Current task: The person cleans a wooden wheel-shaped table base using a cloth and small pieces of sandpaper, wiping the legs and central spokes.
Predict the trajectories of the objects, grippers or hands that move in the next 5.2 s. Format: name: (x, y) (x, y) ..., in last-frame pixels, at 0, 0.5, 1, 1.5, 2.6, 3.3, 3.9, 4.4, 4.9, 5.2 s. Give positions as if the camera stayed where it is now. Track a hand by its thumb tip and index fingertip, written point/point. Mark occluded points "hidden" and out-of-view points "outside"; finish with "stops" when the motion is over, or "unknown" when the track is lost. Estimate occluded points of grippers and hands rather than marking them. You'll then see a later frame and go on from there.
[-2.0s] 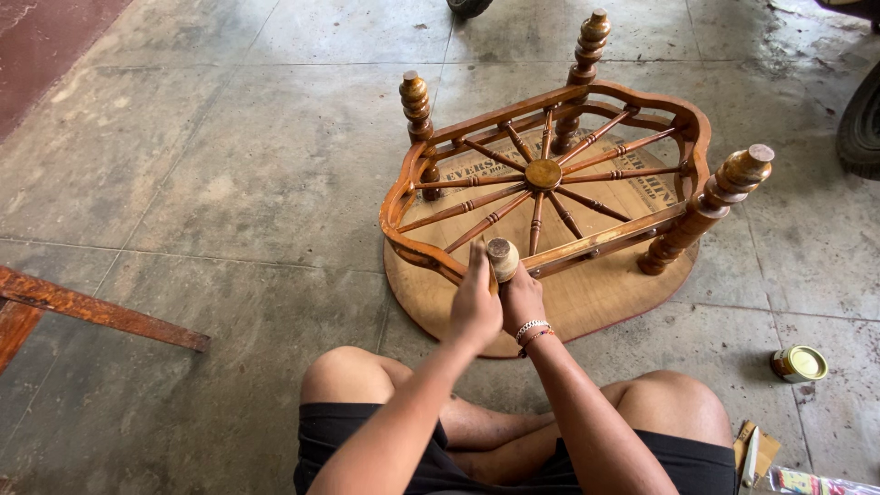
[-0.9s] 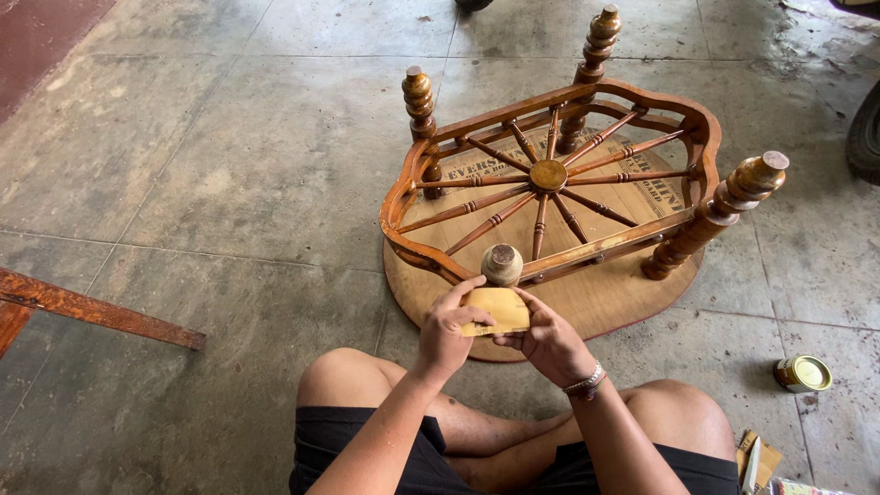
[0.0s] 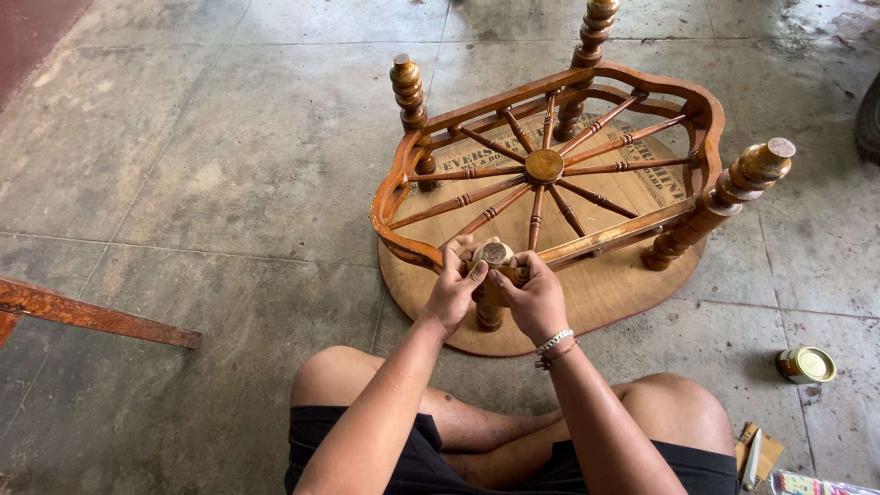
small piece of tan sandpaper: (495, 279) (525, 271) (513, 289) (524, 279) (513, 293) (516, 289) (508, 283) (474, 288) stops
left hand: (483, 259)/(479, 243) (523, 263)/(496, 240) (510, 269)/(501, 242) (527, 256)/(504, 240) (519, 275)/(514, 243) (524, 272)/(514, 244) (496, 287)/(498, 241) (475, 254)/(494, 243) (472, 231)/(486, 240) (475, 246)/(478, 251)
right hand: (492, 272)/(508, 272) (526, 259)/(529, 255) (519, 274)/(527, 276) (536, 259)/(536, 253) (525, 271)/(534, 269) (530, 269)/(542, 268) (515, 283)/(528, 272) (482, 280)/(499, 283) (489, 282)/(507, 284) (490, 276)/(507, 278)

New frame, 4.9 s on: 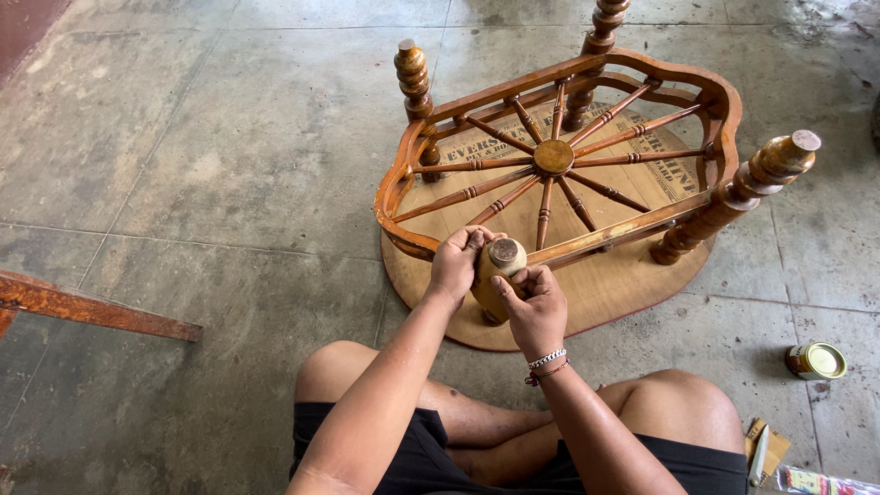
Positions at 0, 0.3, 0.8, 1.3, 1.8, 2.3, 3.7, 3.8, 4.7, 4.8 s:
small piece of tan sandpaper: (488, 286) (484, 284) (503, 285) (502, 282) (500, 297) (504, 291) (519, 293) (513, 297) (501, 303) (505, 304)
left hand: (480, 228)/(495, 237) (483, 243)/(486, 248) (487, 252)/(488, 256) (486, 263)/(476, 268) (483, 281)/(474, 286) (501, 281)/(485, 267) (527, 274)/(502, 242) (516, 279)/(499, 240) stops
right hand: (497, 280)/(516, 282) (498, 274)/(516, 277) (520, 270)/(543, 271) (510, 270)/(535, 246) (521, 279)/(524, 280) (510, 281)/(519, 278) (523, 273)/(525, 273) (517, 279)/(523, 280) stops

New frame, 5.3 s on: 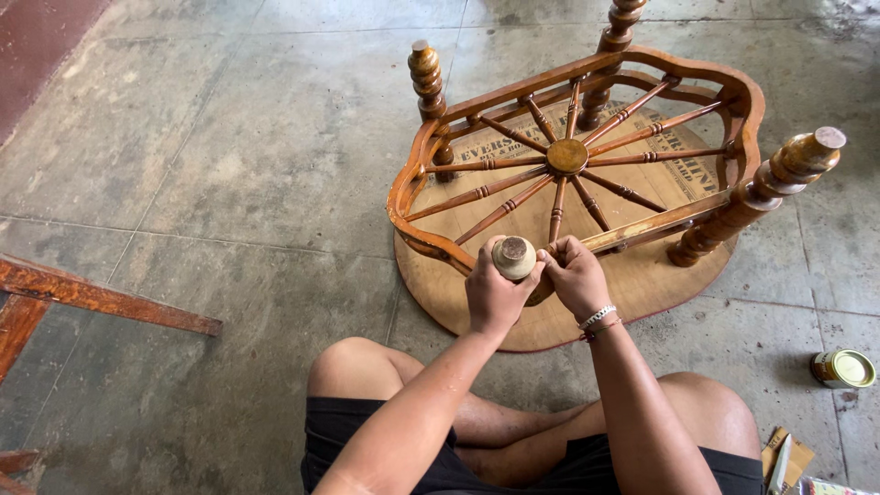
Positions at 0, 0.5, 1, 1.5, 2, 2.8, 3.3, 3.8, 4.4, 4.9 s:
small piece of tan sandpaper: (539, 287) (507, 305) (521, 297) (529, 274) (516, 298) (545, 268) (530, 275) (522, 291) (514, 297) (532, 303)
left hand: (546, 261)/(506, 237) (503, 290)/(501, 240) (498, 296)/(490, 297) (496, 243)/(491, 241) (556, 219)/(526, 212) (546, 212)/(524, 206) (551, 217)/(527, 206) (536, 213)/(530, 205) (541, 213)/(535, 211) (547, 218)/(529, 210)
right hand: (539, 250)/(542, 254) (510, 293)/(528, 292) (525, 285)/(556, 283) (524, 282)/(535, 247) (507, 301)/(532, 257) (550, 274)/(547, 256) (527, 283)/(523, 248) (520, 288)/(523, 260) (507, 288)/(525, 252) (538, 301)/(535, 277)

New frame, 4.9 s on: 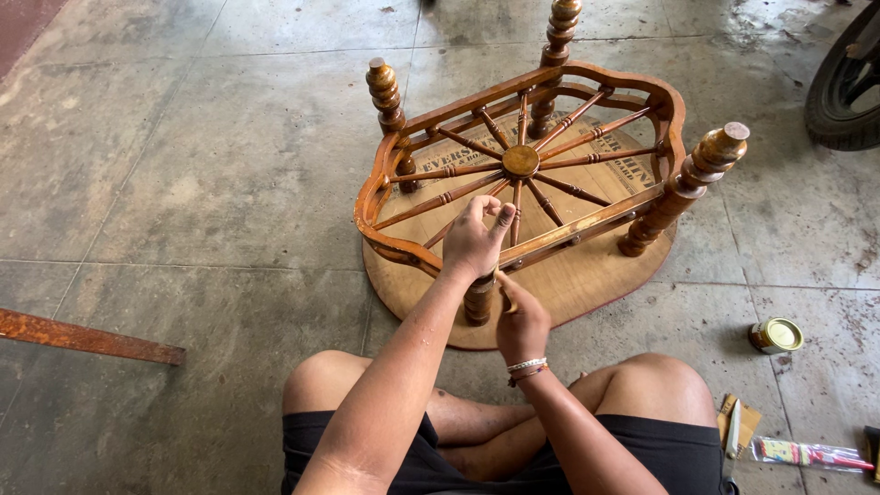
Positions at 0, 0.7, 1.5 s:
small piece of tan sandpaper: (505, 294) (519, 289) (510, 257)
left hand: (512, 213)/(495, 209) (511, 212)/(497, 211) (496, 202)/(496, 200)
right hand: (511, 292)/(506, 270) (513, 285)/(506, 264) (515, 263)/(512, 239)

